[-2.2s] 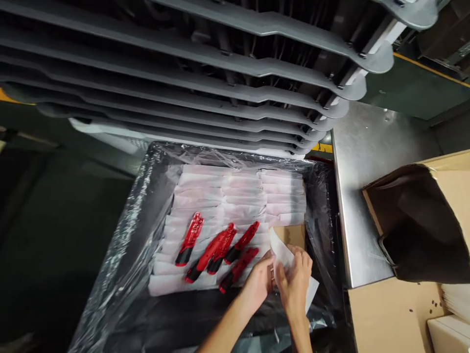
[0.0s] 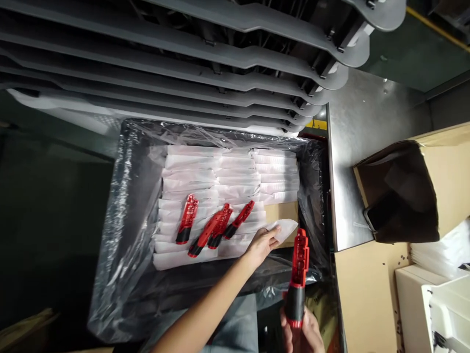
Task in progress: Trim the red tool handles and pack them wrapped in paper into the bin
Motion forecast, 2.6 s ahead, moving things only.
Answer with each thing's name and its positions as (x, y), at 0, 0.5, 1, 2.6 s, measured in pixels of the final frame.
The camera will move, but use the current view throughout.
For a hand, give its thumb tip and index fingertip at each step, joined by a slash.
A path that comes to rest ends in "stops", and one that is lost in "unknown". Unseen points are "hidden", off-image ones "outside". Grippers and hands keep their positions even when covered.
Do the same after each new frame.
white paper sleeve: (283, 231) (301, 214) (297, 232) (295, 261)
left hand: (283, 227)/(275, 229) (299, 231)/(301, 237) (297, 248)/(299, 253) (287, 242)/(294, 248)

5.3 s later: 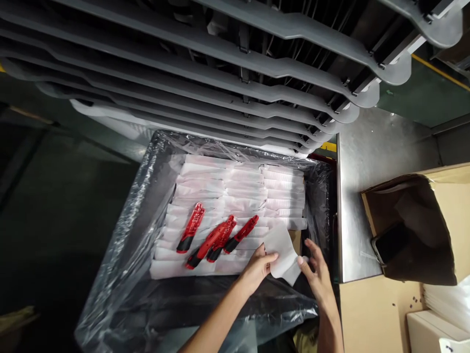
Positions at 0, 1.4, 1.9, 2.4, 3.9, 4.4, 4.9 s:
red and black tool handle: (242, 234) hidden (313, 299) (303, 309) hidden hidden hidden
white paper sleeve: (281, 253) (277, 266) (287, 238) (301, 243) (270, 232) (272, 228) (294, 253)
left hand: (281, 256)/(280, 241) (282, 272)/(284, 276) (294, 256)/(296, 258) (300, 255)/(302, 259) (283, 267)/(285, 270) (261, 275)/(263, 277) (265, 255)/(265, 255)

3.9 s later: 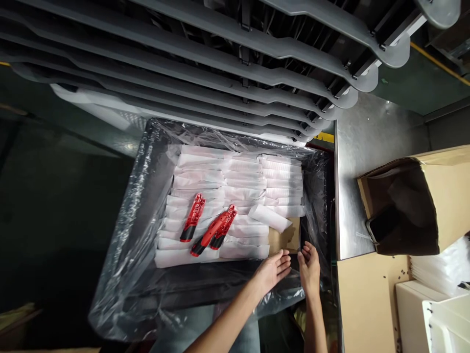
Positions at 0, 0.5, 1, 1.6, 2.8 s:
white paper sleeve: (270, 218) (272, 215) (293, 236) (289, 229) (309, 216)
left hand: (284, 249)/(286, 252) (264, 258)/(265, 259) (267, 239)/(266, 239) (273, 255)/(267, 247) (276, 252)/(274, 249)
right hand: (302, 248)/(303, 244) (258, 219)/(265, 205) unknown

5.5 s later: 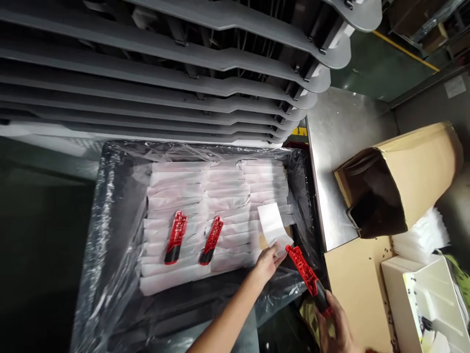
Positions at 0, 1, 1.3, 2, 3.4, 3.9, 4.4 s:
red and black tool handle: (308, 277) (293, 272) (288, 272) (283, 283) hidden hidden hidden
white paper sleeve: (275, 226) (277, 246) (272, 256) (267, 274) (270, 239) (276, 248) (276, 248)
left hand: (279, 241)/(280, 240) (285, 250)/(293, 260) (284, 254)/(289, 263) (276, 252)/(293, 266) (272, 264)/(276, 263) stops
right hand: (318, 307)/(322, 296) (292, 286)/(302, 275) (300, 268)/(300, 266) (298, 283)/(297, 285) (284, 225)/(286, 225) (354, 179)/(357, 181) (366, 173)/(367, 176)

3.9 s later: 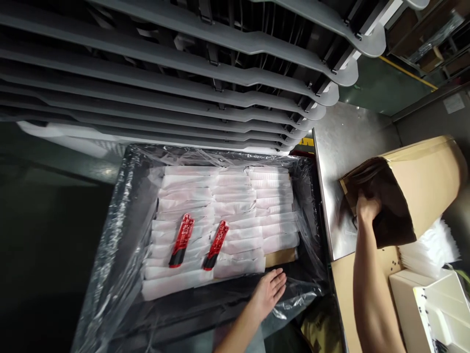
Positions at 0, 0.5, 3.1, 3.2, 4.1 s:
red and black tool handle: (215, 245) (215, 245) (263, 277) (289, 301) (292, 287)
white paper sleeve: hidden hidden hidden (268, 243) (285, 250)
right hand: (360, 187)/(363, 189) (372, 181)/(373, 185) (271, 307)/(275, 292) (298, 337)/(304, 321) (289, 299)/(304, 291)

